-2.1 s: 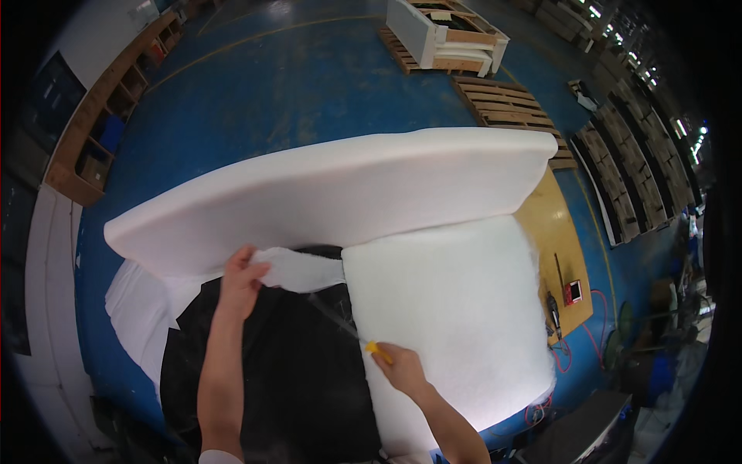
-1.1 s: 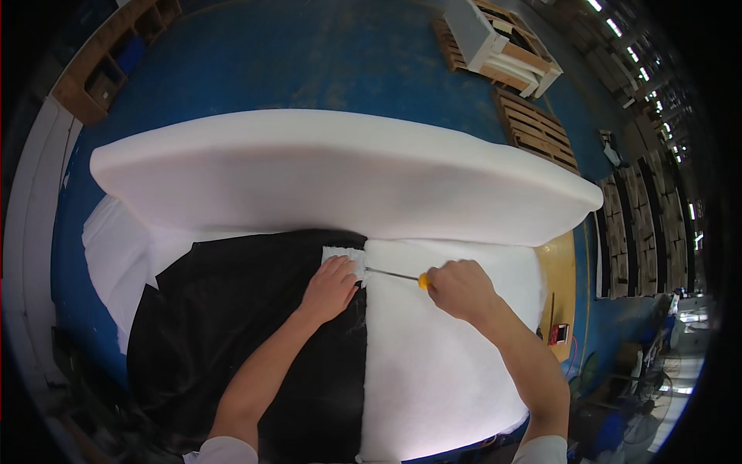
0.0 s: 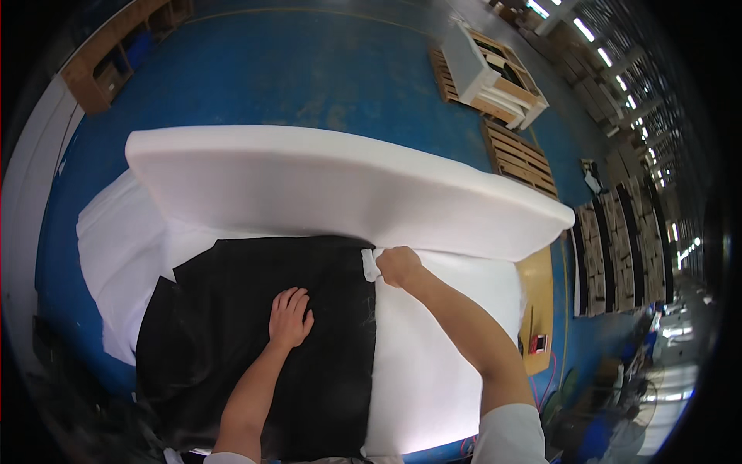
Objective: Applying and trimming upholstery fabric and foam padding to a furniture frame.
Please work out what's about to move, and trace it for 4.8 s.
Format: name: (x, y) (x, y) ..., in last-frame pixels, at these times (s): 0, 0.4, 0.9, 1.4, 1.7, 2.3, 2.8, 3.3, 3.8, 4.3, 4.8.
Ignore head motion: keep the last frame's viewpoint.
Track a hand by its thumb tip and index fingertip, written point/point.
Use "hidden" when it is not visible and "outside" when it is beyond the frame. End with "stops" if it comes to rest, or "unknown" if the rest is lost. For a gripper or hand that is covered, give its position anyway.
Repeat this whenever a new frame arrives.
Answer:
yellow-handled screwdriver: hidden hidden hidden (397, 262) (396, 264) (392, 268) (389, 272) (413, 439) (474, 450) (533, 364) (529, 352)
left hand: (310, 311)/(306, 297) (311, 311)/(308, 296) (313, 312)/(309, 296) (311, 311)/(308, 296) (311, 311)/(308, 296) (309, 309)/(306, 295) (307, 310)/(304, 295) (329, 315)/(332, 296) (347, 383)/(347, 356) (340, 460)/(335, 447) (348, 351)/(348, 339)
right hand: (390, 273)/(389, 272) (388, 266)/(386, 263) (386, 270)/(385, 265) (410, 259)/(417, 251) (387, 272)/(384, 268) (388, 274)/(385, 272) (402, 266)/(399, 266) (388, 454)/(390, 449) (434, 455)/(431, 456) (503, 379)/(506, 377) (352, 413)/(362, 396)

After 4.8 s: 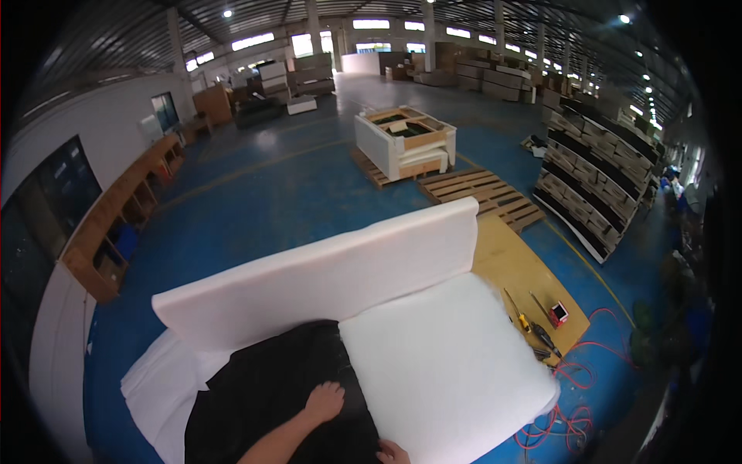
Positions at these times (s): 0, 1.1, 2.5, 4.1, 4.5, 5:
green and black upholstery cover: (278, 394) (278, 394) (274, 438) (459, 362) (472, 368) (455, 373)
left hand: (344, 402)/(342, 393) (328, 339)/(334, 334) outside (521, 406)/(519, 398) (542, 406)/(542, 393) (530, 420)/(536, 401)
right hand: (375, 454)/(381, 438) (345, 441)/(364, 423) outside (546, 392)/(548, 379) (552, 401)/(548, 399) (518, 403)/(519, 404)

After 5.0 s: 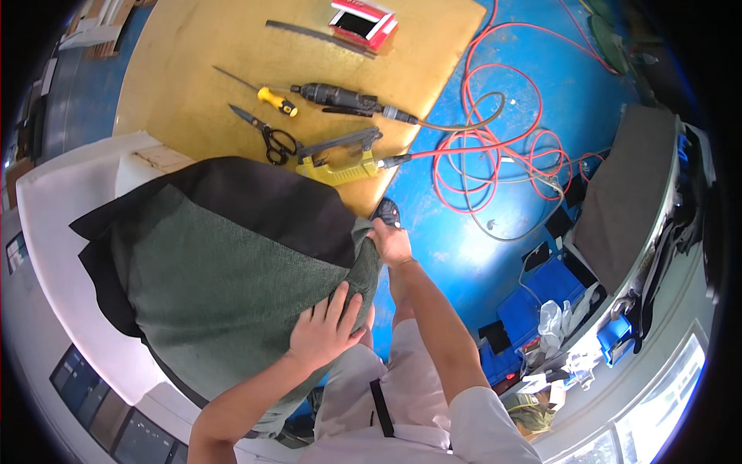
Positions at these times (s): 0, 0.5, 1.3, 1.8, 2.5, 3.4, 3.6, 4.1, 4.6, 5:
green and black upholstery cover: (226, 278) (235, 287) (150, 339) (137, 295) (154, 280) (143, 316) (143, 322) stops
black scissors: (268, 135) (268, 135) (268, 135) (268, 135) (298, 126) (239, 234) (201, 216) (175, 216) (163, 218) (147, 207)
left hand: (361, 333)/(357, 297) (369, 321)/(373, 300) (247, 335)/(229, 319) (162, 192)/(167, 176) (164, 184)/(162, 183) (155, 210)/(163, 214) (157, 213)/(167, 221) (161, 214)/(167, 222) (164, 219)/(165, 227) (164, 222)/(165, 226)
right hand: (372, 232)/(375, 231) (374, 232)/(379, 230) (136, 162)/(127, 156) (129, 209)/(121, 203) (314, 151)/(308, 141) (245, 257)/(227, 215) (206, 245)/(202, 208) (183, 244)/(178, 212) (168, 240)/(170, 210) (152, 231)/(160, 199)

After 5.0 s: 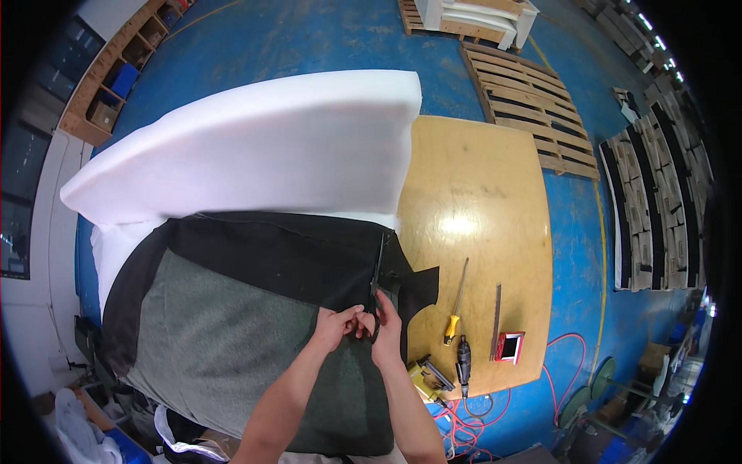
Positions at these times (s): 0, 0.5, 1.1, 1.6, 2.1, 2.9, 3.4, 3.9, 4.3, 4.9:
green and black upholstery cover: (255, 331) (267, 326) (285, 324) (291, 323) (291, 322) (290, 320) (296, 319) (304, 320) stops
black scissors: (373, 292) (429, 348) (430, 335) stops
left hand: (359, 306)/(356, 308) (355, 315)/(353, 292) (374, 239)/(371, 219) (377, 255)/(385, 233) (383, 246)/(372, 224) (385, 256)/(382, 226) (385, 262)/(388, 223) (367, 410)/(381, 387) (365, 450)/(390, 429) (373, 451)/(390, 434)
right hand: (361, 314)/(374, 290) (420, 366)/(428, 343) (418, 316)/(437, 284) (400, 236)/(401, 227) (391, 224)/(389, 225) (400, 229)/(403, 230) (393, 270)/(398, 276) (406, 377)/(403, 376) (383, 403)/(382, 394) (381, 408)/(382, 399)

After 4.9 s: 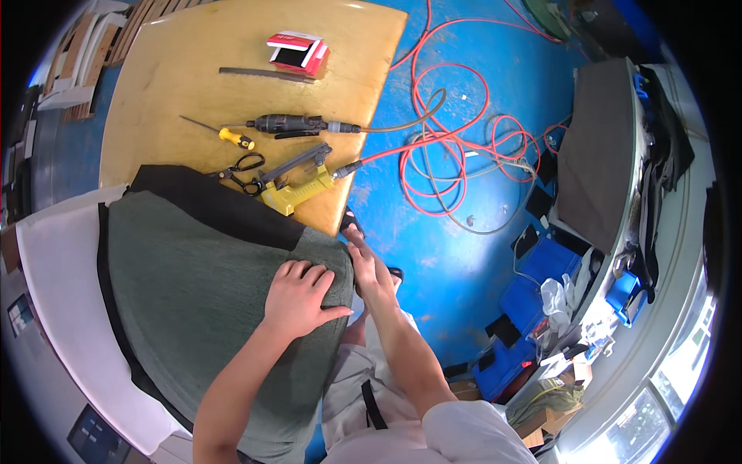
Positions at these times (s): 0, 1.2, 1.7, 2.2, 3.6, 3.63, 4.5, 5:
green and black upholstery cover: (215, 296) (216, 302) (208, 349) (236, 388) (216, 436) (215, 439) (219, 424) (215, 411)
black scissors: (238, 173) (238, 173) (257, 161) (206, 278) (199, 375) stops
left hand: (348, 311)/(329, 275) (371, 312)/(365, 288) (383, 307)/(378, 300) (355, 404)/(351, 399) outside outside outside/(204, 457) (242, 459)/(242, 454)
right hand: (355, 249)/(353, 240) (338, 222)/(346, 223) (279, 154)/(272, 145) (214, 254)/(199, 223) (213, 452)/(213, 447) (210, 450)/(209, 445) (209, 451)/(200, 445) (202, 456)/(201, 441)

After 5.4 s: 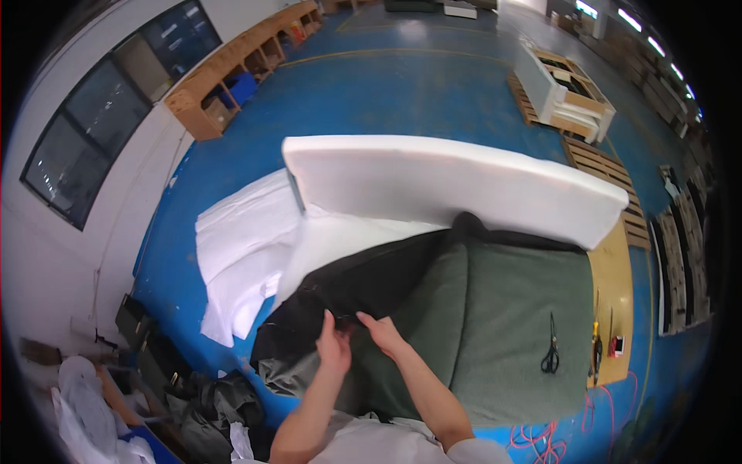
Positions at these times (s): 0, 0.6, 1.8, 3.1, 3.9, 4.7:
green and black upholstery cover: (435, 325) (458, 320) (418, 332) (427, 332) (427, 330) (411, 307)
black scissors: (552, 348) (549, 343) (362, 367) (362, 372) (356, 358) (400, 389)
left hand: (325, 314)/(335, 310) (313, 329)/(316, 319) (329, 324)/(342, 313) (340, 339)/(352, 328) (332, 350)/(353, 336) (322, 285)/(320, 274)
right hand: (358, 315)/(355, 300) (545, 363)/(550, 355) (372, 400)/(377, 369) (366, 396)/(368, 366) (362, 380)/(361, 350) (403, 408)/(409, 386)

